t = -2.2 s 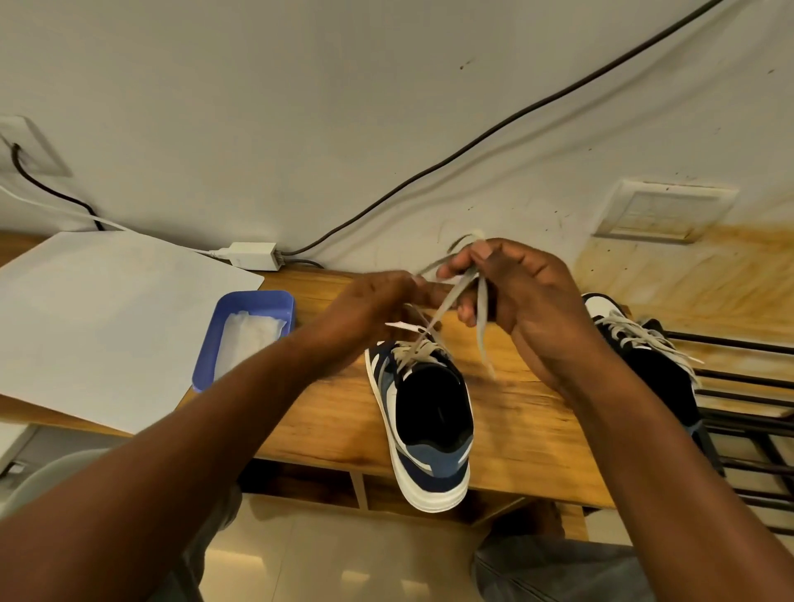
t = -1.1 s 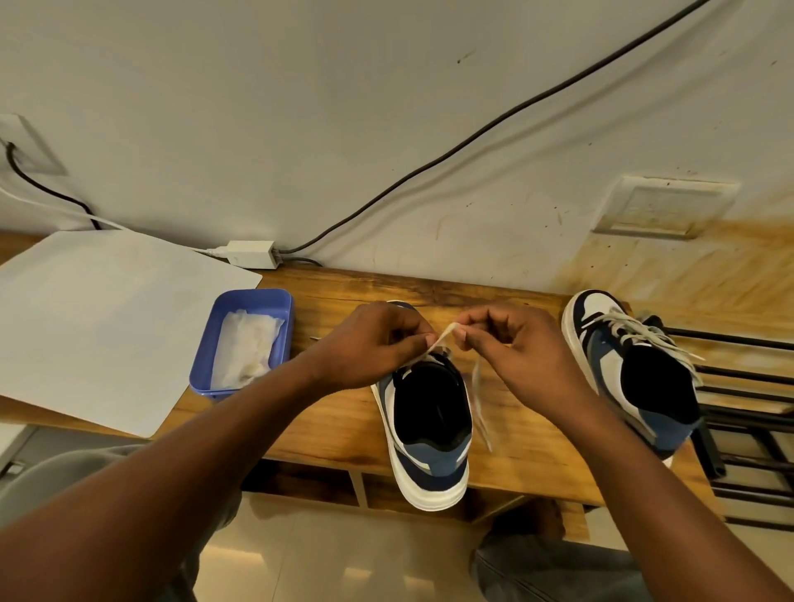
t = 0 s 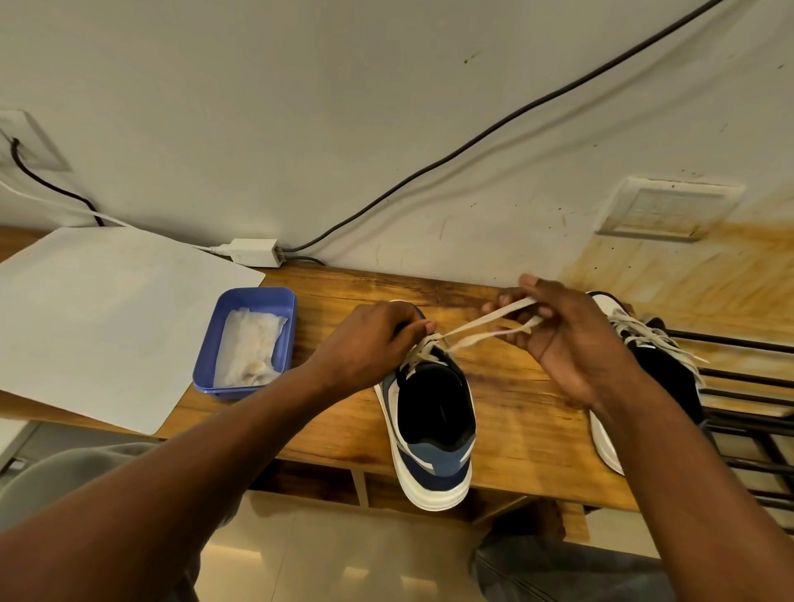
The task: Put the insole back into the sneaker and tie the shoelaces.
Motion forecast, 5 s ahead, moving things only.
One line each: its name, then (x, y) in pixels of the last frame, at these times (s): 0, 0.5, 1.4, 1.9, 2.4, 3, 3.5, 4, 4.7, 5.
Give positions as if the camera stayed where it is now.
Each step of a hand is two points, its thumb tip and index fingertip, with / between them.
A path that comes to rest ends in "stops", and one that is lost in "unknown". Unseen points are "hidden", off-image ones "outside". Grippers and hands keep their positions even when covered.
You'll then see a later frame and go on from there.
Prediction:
off-white shoelace: (437, 340) (429, 357) (429, 353) (433, 340) (436, 330) (435, 333) (424, 337) (432, 338) (427, 334) (425, 348)
left hand: (430, 319)/(419, 341) (401, 352)/(385, 375) (408, 330)/(419, 340) (423, 323)/(436, 323) (428, 342)/(425, 310) (433, 339)/(424, 330) (421, 334)/(423, 327) (428, 327)/(422, 322) (410, 320)/(405, 333) (383, 332)/(380, 344)
right hand: (524, 281)/(535, 313) (554, 319)/(557, 342) (477, 318)/(463, 334) (448, 318)/(435, 310) (440, 326)/(442, 310) (444, 319)/(435, 317) (428, 343)/(417, 328) (428, 359)/(424, 354) (456, 310)/(471, 354) (480, 335)/(480, 375)

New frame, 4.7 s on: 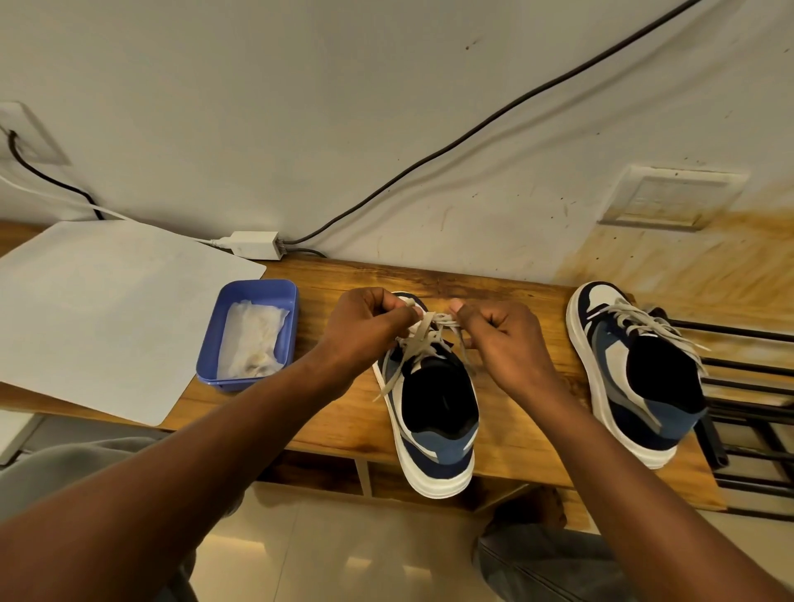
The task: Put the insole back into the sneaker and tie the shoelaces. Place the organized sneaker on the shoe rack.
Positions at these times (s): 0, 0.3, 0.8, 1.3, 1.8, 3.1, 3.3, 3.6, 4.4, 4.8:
navy and white sneaker: (431, 396) (431, 396) (431, 396) (441, 365) (443, 359) (442, 342) (442, 342) (442, 341) outside outside
navy and white sneaker: (639, 371) (639, 371) (639, 371) (639, 371) (633, 375) (508, 348) (508, 348) (508, 343) outside outside
off-white shoelace: (429, 325) (427, 339) (442, 317) (442, 317) (442, 317) (442, 317) (442, 317) (443, 323) outside outside
left hand: (413, 310)/(407, 323) (385, 322)/(383, 335) (407, 354)/(385, 353) (428, 363)/(409, 329) (431, 358)/(420, 330) (407, 420)/(396, 361) (426, 342)/(401, 340) (434, 348)/(429, 351) outside outside
right hand: (459, 300)/(474, 344) (483, 324)/(482, 365) (472, 354)/(463, 360) (492, 365)/(493, 324) (665, 390)/(657, 360) (574, 387)/(568, 380) (587, 328)/(579, 331) (548, 329)/(537, 311) outside outside

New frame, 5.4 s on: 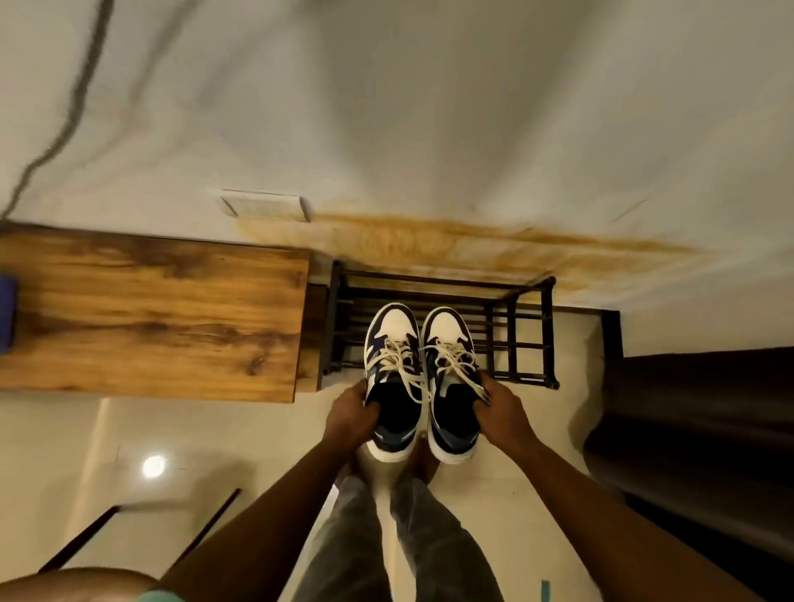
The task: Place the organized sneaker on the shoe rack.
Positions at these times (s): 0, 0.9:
navy and white sneaker: (395, 381) (378, 320)
navy and white sneaker: (450, 384) (433, 319)
off-white shoelace: (397, 360) (381, 315)
left hand: (374, 404)/(377, 384) (364, 353)/(366, 334)
right hand: (477, 402)/(473, 372) (458, 351)/(460, 326)

